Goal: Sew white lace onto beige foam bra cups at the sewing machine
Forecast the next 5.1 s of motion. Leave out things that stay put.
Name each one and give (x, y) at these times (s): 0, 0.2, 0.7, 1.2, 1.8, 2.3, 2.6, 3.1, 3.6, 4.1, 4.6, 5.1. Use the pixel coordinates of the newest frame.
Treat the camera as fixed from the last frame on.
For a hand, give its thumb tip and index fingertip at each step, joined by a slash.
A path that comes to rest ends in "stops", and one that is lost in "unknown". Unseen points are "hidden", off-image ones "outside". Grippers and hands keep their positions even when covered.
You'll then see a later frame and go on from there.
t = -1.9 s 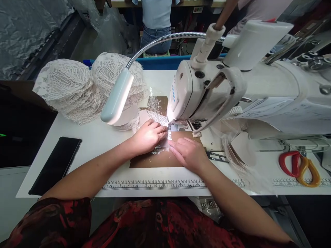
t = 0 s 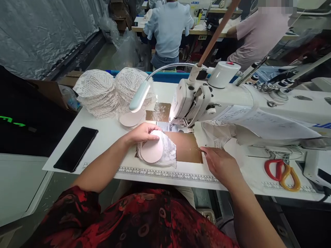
beige foam bra cup with white lace: (154, 149) (157, 153) (159, 156) (160, 153) (162, 158) (166, 152) (167, 148) (165, 151) (165, 147) (163, 145) stops
small black thread snips: (205, 152) (192, 147) (178, 142) (179, 142) (176, 143) (179, 141) (181, 139) (176, 142) (175, 142) (174, 141) (174, 141) (175, 144)
left hand: (160, 138)/(163, 133) (164, 143)/(166, 135) (159, 144)/(161, 140) (154, 144)/(161, 134) (161, 145)/(168, 135) (161, 129)/(165, 125) (164, 123)/(166, 122) (165, 145)/(169, 137) (165, 143)/(171, 134) (164, 141)/(170, 130) (162, 138)/(169, 130) (170, 138)/(172, 136)
right hand: (208, 154)/(200, 148) (190, 148)/(184, 144) (169, 144)/(171, 146) (172, 144)/(173, 145) (168, 144)/(169, 145) (176, 142)/(176, 146) (176, 139)/(178, 141) (177, 143)/(171, 138) (176, 143)/(171, 134) (176, 142)/(171, 136) (175, 142)/(171, 135) (176, 143)/(171, 142)

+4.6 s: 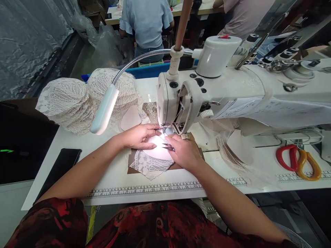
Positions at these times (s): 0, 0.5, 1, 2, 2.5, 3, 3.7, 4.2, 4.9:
small black thread snips: (169, 147) (171, 150) (175, 145) (174, 143) (175, 142) (174, 142) (176, 141) (171, 147) (168, 149)
left hand: (154, 146)/(161, 135) (163, 146)/(166, 141) (161, 148)/(166, 141) (161, 149)/(166, 141) (161, 148)/(166, 142) (161, 148)/(166, 142) (161, 149)/(166, 142) (160, 149)/(164, 144) (160, 147)/(164, 138)
right hand: (171, 147)/(165, 140) (171, 149)/(166, 148) (170, 144)/(168, 137) (173, 143)/(173, 141) (172, 142)/(173, 141) (172, 142)/(172, 141) (175, 141)/(176, 140) (172, 147)/(165, 141) (171, 148)/(165, 140)

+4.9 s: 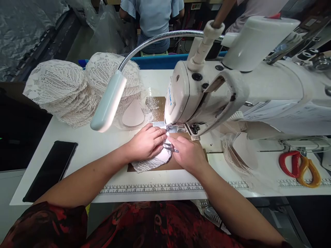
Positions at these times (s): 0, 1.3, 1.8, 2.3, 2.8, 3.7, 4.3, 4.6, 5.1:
beige foam bra cup with white lace: (156, 152) (154, 146) (154, 145) (155, 143) (154, 138) (160, 158) (164, 177) (164, 173) (167, 170)
small black thread snips: (171, 147) (171, 146) (172, 152) (172, 150) (170, 148) (177, 146) (181, 155) (177, 148) (181, 146)
left hand: (163, 146)/(168, 137) (161, 140)/(163, 138) (162, 142)/(170, 140) (160, 141)/(168, 138) (158, 136)/(166, 131) (160, 164)/(161, 153) (161, 163)/(168, 146) (164, 161)/(166, 152) (155, 158)/(160, 142)
right hand: (175, 147)/(168, 138) (176, 145)/(168, 135) (175, 151)/(167, 142) (174, 148)/(167, 139) (174, 147)/(167, 136) (173, 146)/(165, 139) (174, 161)/(168, 159) (168, 151)/(168, 152) (174, 147)/(177, 154)

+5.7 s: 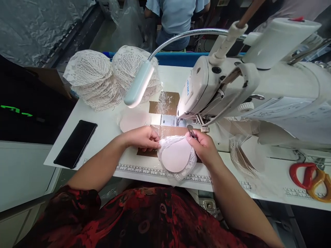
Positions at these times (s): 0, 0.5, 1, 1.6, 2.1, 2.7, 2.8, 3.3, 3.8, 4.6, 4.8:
beige foam bra cup with white lace: (176, 154) (176, 158) (170, 153) (172, 156) (172, 157) (170, 153) (168, 149) (168, 148) (167, 151) (165, 155) (165, 155)
small black thread snips: (191, 132) (190, 139) (189, 140) (187, 138) (185, 138) (188, 136) (192, 134) (191, 138) (189, 139) (180, 141) (181, 141)
left hand: (161, 147)/(156, 150) (161, 154)/(151, 156) (169, 139)/(166, 142) (174, 140)/(164, 145) (173, 142)/(172, 141) (171, 135)/(168, 140) (167, 131)/(165, 136) (162, 138)/(166, 129) (172, 138)/(172, 134) (175, 143)/(173, 142) (173, 143)/(172, 142)
right hand: (187, 137)/(187, 142) (182, 141)/(186, 145) (180, 143)/(186, 145) (178, 139)/(180, 144) (178, 137)/(179, 144) (181, 135)/(178, 139) (184, 133)/(180, 138) (182, 140)/(182, 142) (180, 142)/(178, 142) (175, 142)/(172, 139) (176, 140)/(174, 141)

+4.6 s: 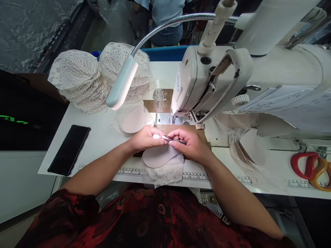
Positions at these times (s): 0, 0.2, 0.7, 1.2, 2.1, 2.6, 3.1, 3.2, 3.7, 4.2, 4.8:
beige foam bra cup with white lace: (161, 156) (161, 156) (162, 156) (162, 155) (191, 168) stops
beige foam bra cup with white lace: (133, 120) (133, 120) (133, 120) (133, 120) (144, 153) (149, 150) (152, 152) (152, 152) stops
small black thread snips: (176, 140) (177, 139) (177, 141) (185, 139) (168, 137) (170, 131) (177, 130) (176, 135) stops
left hand: (170, 142)/(169, 141) (169, 143)/(167, 141) (167, 142)/(167, 143) (156, 132)/(155, 132) (158, 130)/(156, 132) (151, 134)/(151, 132) (156, 135)/(162, 131) (156, 135)/(163, 131) (156, 136)/(163, 134) (157, 137)/(163, 135) (162, 137)/(161, 137)
right hand: (170, 141)/(167, 138) (172, 139)/(170, 140) (170, 142)/(167, 140) (173, 141)/(174, 130) (161, 141)/(158, 129) (165, 134)/(167, 138) (175, 131)/(171, 124) (173, 134)/(168, 125) (169, 137)/(166, 125) (169, 135)/(167, 132) (169, 135)/(168, 133)

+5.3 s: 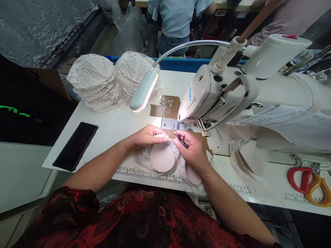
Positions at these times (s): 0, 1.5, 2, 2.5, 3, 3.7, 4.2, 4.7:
beige foam bra cup with white lace: (162, 156) (164, 156) (166, 153) (165, 147) (172, 145) (168, 140) (169, 140) (168, 136)
small black thread snips: (182, 141) (180, 140) (183, 139) (188, 144) (215, 137) stops
left hand: (169, 140)/(170, 141) (164, 142)/(164, 140) (156, 138)/(154, 139) (161, 128)/(161, 130) (170, 147)/(176, 141) (171, 140)/(172, 134) (172, 142)/(177, 128) (170, 140)/(173, 130)
right hand: (175, 140)/(173, 133) (173, 140)/(170, 134) (178, 139)/(175, 137) (185, 145)/(183, 146) (189, 143)/(183, 138) (180, 142)/(179, 140) (185, 140)/(178, 135) (186, 141)/(180, 136)

